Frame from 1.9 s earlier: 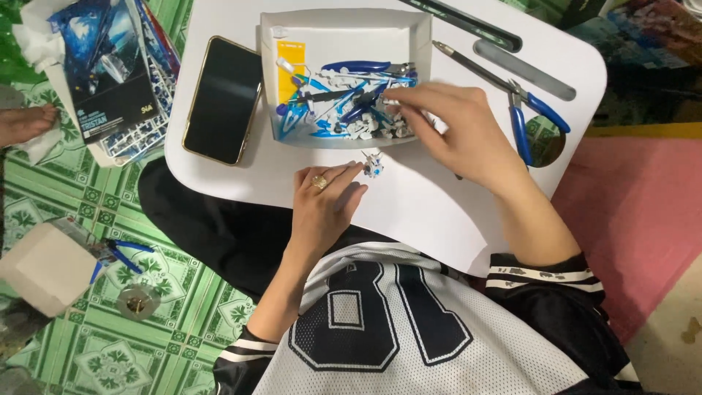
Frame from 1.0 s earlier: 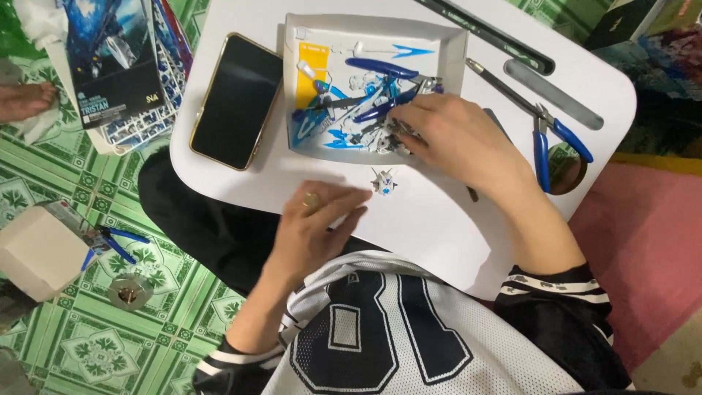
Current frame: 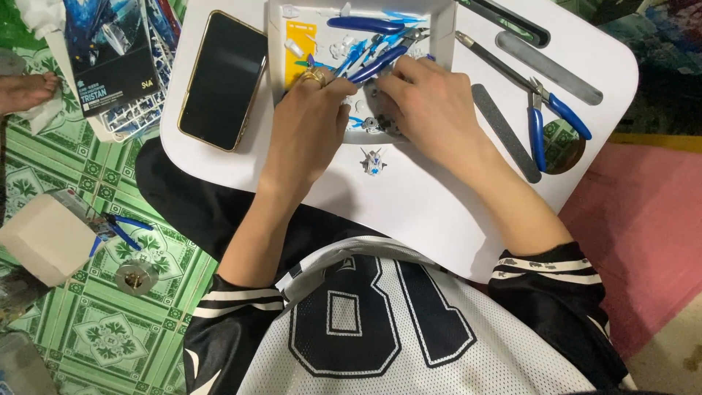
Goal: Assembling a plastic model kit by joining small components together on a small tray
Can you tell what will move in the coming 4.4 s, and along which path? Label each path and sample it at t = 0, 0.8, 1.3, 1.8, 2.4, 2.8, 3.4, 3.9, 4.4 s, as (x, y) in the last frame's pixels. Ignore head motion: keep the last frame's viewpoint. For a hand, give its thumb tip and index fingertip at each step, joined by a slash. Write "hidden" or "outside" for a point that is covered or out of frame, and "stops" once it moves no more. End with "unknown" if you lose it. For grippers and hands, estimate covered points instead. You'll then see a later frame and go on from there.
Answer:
white model assembly with blue gem: (373, 162) (373, 162) (373, 162) (373, 162) (371, 168) (350, 188) (356, 203) (368, 214) (366, 202)
small white and grey joint piece: hidden (348, 149) (350, 147) (362, 159) (310, 178) (304, 206) (325, 222) (324, 237) (317, 222)
left hand: (345, 102)/(352, 90) (345, 151)/(347, 133) (359, 155)/(349, 132) (354, 146)/(360, 140) (305, 171)/(310, 160) (314, 213)/(309, 179) (336, 230)/(318, 215) (326, 243)/(328, 232) (304, 215)/(310, 209)
right hand: (396, 96)/(391, 90) (359, 148)/(353, 137) (371, 151)/(360, 143) (366, 160)/(368, 155) (371, 184)/(365, 164) (344, 214)/(326, 186) (358, 222)/(338, 201) (368, 234)/(345, 209) (367, 218)/(349, 192)

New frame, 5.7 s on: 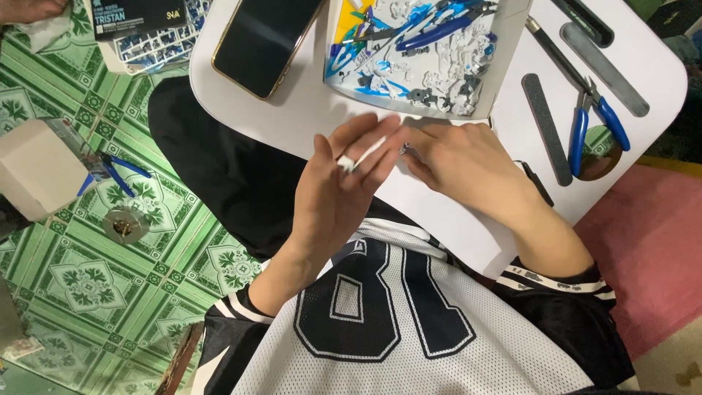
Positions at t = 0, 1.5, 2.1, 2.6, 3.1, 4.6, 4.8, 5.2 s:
small white and grey joint piece: (347, 163) (357, 116) (362, 108) (362, 111) stops
dark blue-handled nippers: (448, 15) (448, 15) (448, 15) (448, 15) (448, 15) (449, 2) (443, 28) (443, 35)
left hand: (316, 136)/(374, 119) (355, 122)/(359, 111) (357, 116)/(361, 103) (359, 117)/(363, 108) stops
right hand: (408, 159)/(411, 145) (469, 53)/(476, 30) (459, 61)/(459, 48) (479, 33)/(475, 20) (441, 87)/(439, 73) (510, 15)/outside (491, 19)/(472, 3) (476, 63)/(460, 68)

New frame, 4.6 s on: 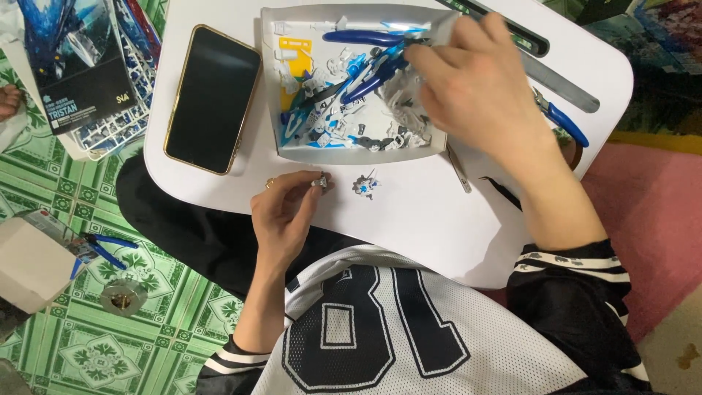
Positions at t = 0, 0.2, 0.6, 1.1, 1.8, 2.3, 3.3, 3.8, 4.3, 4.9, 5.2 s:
small white and grey joint piece: (320, 182) (321, 183) (321, 183) (321, 182) (324, 184) (323, 185) (367, 256) (388, 243) (387, 238) (334, 188) (338, 188)
dark blue-handled nippers: (381, 55) (381, 80) (383, 82) (379, 57) stops
tiny white cap piece: hidden hidden hidden hidden hidden hidden (414, 235) (431, 203) (420, 221) (466, 102) hidden
left hand: (317, 189)/(319, 177) (317, 189)/(320, 177) (317, 190)/(321, 178) (318, 190)/(320, 178) (321, 190)/(322, 180) (322, 192)/(319, 182) (368, 261)/(361, 250) (392, 249)/(389, 237) (394, 246)/(387, 236) (336, 193)/(332, 186) (338, 190)/(335, 186)
right hand: (436, 67)/(416, 56) (420, 74)/(398, 64) (418, 110)/(404, 116) (434, 76)/(416, 74) (427, 68)/(418, 72) (407, 74)/(411, 83) (424, 236)/(416, 225) (436, 207)/(437, 195) (418, 224)/(423, 220) (477, 95)/(473, 100) (443, 75)/(438, 78)

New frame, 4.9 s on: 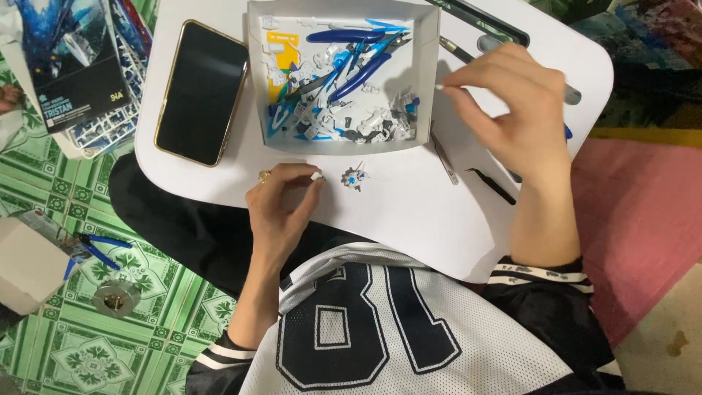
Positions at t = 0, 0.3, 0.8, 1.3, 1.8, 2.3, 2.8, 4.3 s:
right hand: (450, 79)/(447, 85) (421, 64)/(415, 67) (417, 58)/(418, 65) (405, 132)/(408, 124) (392, 65)/(375, 53) (364, 87)/(367, 90) (391, 101)/(388, 94) (358, 102)/(356, 100)

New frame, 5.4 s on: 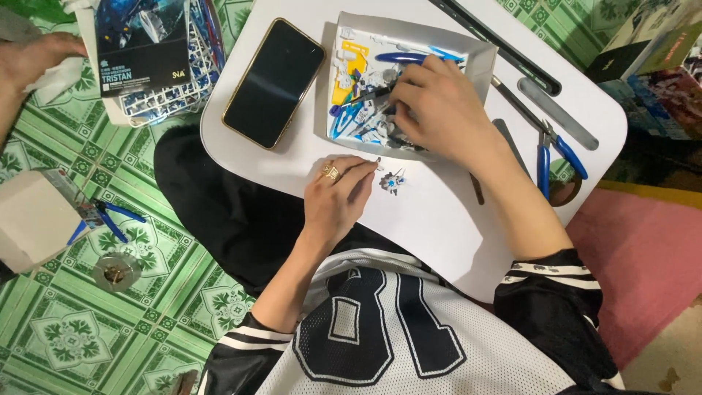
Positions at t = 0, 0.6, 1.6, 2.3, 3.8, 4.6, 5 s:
white armor piece with grey socket: hidden hidden (371, 181) (309, 178) (413, 186) (420, 201) (429, 207)
white armor shell: hidden hidden hidden hidden (428, 171) (429, 203) (434, 211)
left hand: (373, 171)/(375, 164) (371, 174)/(376, 166) (374, 206)/(360, 171) (313, 194)/(299, 183) (407, 197)/(409, 167) (431, 206)/(421, 182) (439, 217)/(430, 190)
right hand: (401, 106)/(396, 103) (383, 97)/(380, 82) (368, 193)/(370, 175) (338, 75)/(353, 76) (440, 180)/(434, 162) (431, 208)/(425, 197) (433, 221)/(435, 208)

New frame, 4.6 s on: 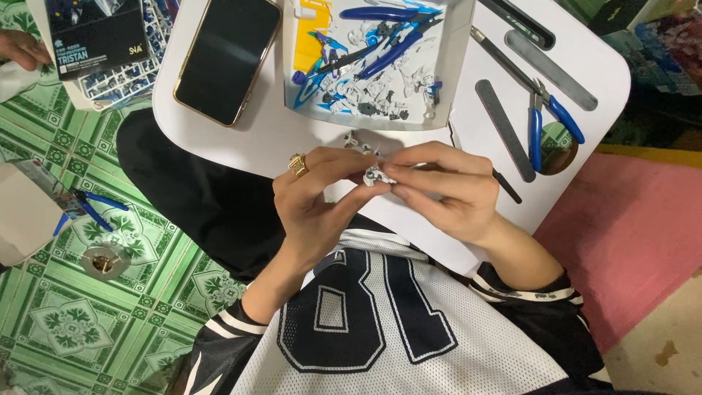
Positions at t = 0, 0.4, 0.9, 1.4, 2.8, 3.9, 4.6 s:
white armor piece with grey socket: (375, 177) (386, 183) (379, 178) (380, 174) (387, 167) (383, 173) (387, 186)
white armor shell: (387, 179) (394, 188) (403, 177) (400, 172) stops
left hand: (388, 182)/(372, 155) (396, 194)/(382, 163) (388, 191)/(382, 158) (391, 183)/(387, 149) (391, 174)/(386, 144) (384, 180)/(385, 152) (391, 194)/(393, 178)
right hand: (391, 184)/(382, 172) (394, 198)/(395, 184) (413, 196)/(406, 166) (411, 190)/(406, 165) (401, 185)/(404, 154) (406, 178)/(394, 179) (396, 195)/(399, 151)

